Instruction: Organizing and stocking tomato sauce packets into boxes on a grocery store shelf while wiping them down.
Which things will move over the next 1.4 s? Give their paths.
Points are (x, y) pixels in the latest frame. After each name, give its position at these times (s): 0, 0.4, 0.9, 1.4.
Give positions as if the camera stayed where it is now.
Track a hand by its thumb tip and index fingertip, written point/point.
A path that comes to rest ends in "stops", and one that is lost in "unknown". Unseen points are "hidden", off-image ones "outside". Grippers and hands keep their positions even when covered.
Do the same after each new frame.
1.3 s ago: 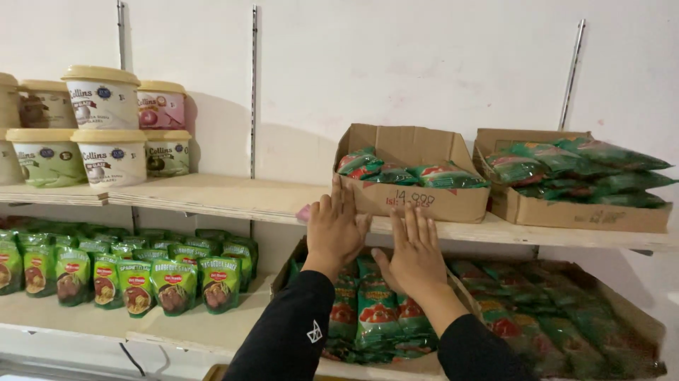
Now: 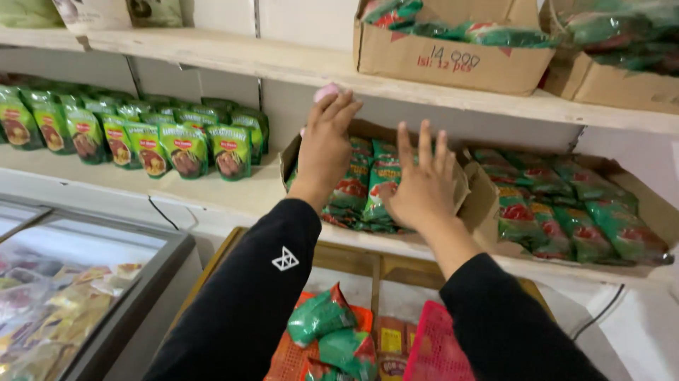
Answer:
small pink cloth: (325, 95) (347, 216) (343, 327) (350, 380)
left hand: (342, 123)/(363, 108) (369, 231)/(380, 216) (349, 333)/(346, 312) outside/(340, 376)
right hand: (384, 190)/(405, 127) (370, 270)/(377, 220) (354, 344)/(345, 319) outside/(351, 375)

